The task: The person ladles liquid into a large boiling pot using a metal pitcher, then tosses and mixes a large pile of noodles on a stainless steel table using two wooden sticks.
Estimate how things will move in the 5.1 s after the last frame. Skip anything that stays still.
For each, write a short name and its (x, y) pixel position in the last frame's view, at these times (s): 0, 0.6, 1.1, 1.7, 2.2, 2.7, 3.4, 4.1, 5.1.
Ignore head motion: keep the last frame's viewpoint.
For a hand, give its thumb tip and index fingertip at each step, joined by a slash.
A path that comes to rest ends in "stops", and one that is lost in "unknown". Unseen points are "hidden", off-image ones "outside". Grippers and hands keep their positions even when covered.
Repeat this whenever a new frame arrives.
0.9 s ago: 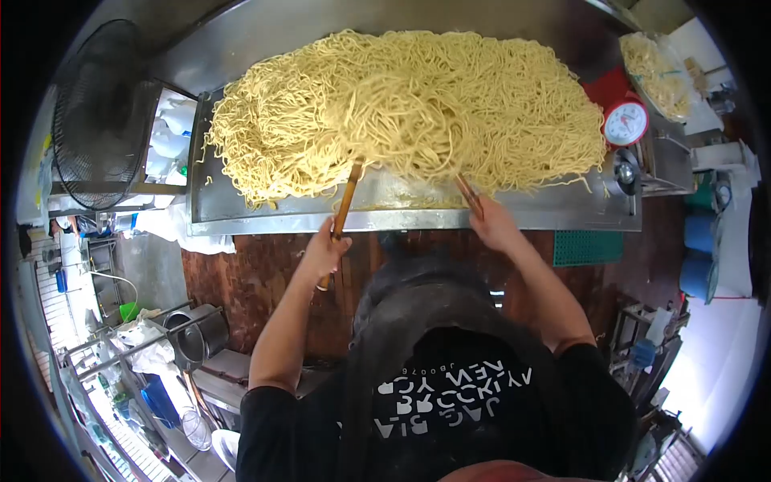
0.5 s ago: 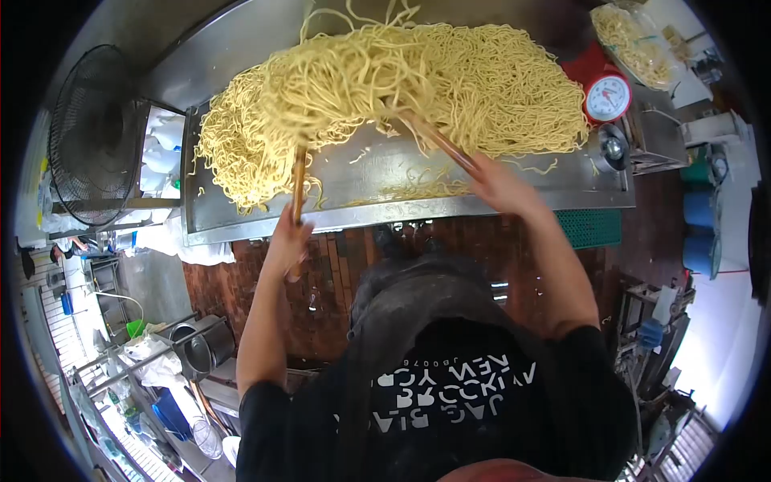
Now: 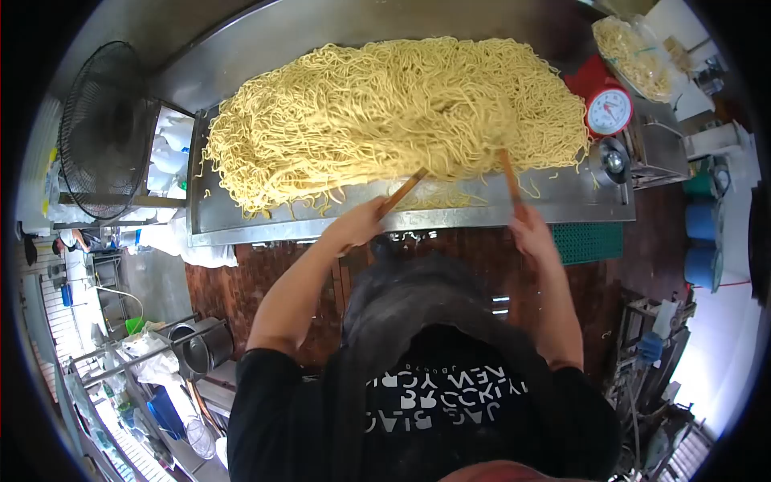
long wooden stick: (400, 193) (294, 173) (249, 143) (208, 156) (237, 163) (209, 194) (222, 180) (191, 213) (190, 226)
long wooden stick: (512, 183) (517, 122) (338, 127) (400, 134) (324, 123) (376, 128) (293, 161) (328, 171) (326, 160)
large pile of yellow noodles: (398, 116) (324, 125) (303, 124) (284, 109) (298, 117) (272, 119) (280, 123) (253, 126) (239, 132)
left hand: (380, 228)/(387, 200) (283, 204)/(286, 183) (246, 160)/(251, 146) (192, 200)/(192, 181) (237, 177)/(240, 163) (203, 225)/(206, 208) (223, 199)/(224, 185) (175, 260)/(177, 243) (180, 268)/(182, 253)
right hand: (510, 221)/(511, 209) (573, 235)/(584, 211) (332, 132)/(339, 124) (424, 170)/(429, 156) (317, 130)/(322, 123) (382, 153)/(390, 143) (282, 168)/(287, 158) (341, 217)/(345, 198) (341, 221)/(352, 209)

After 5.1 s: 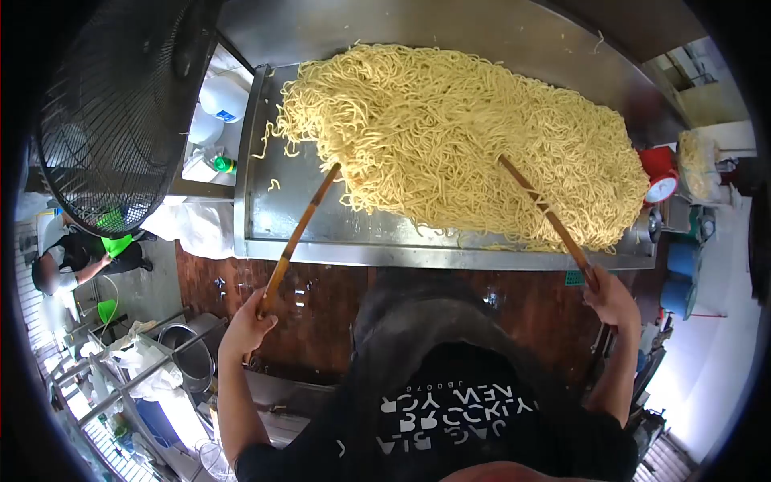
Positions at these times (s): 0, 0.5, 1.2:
long wooden stick: (292, 247) (363, 214) (320, 261)
long wooden stick: (554, 221) (483, 214) (562, 245)
left hand: (281, 315)/(275, 288) (374, 238)/(364, 217) (308, 330)/(306, 302)
right hand: (589, 294)/(589, 281) (469, 231)/(474, 212) (586, 303)/(588, 289)

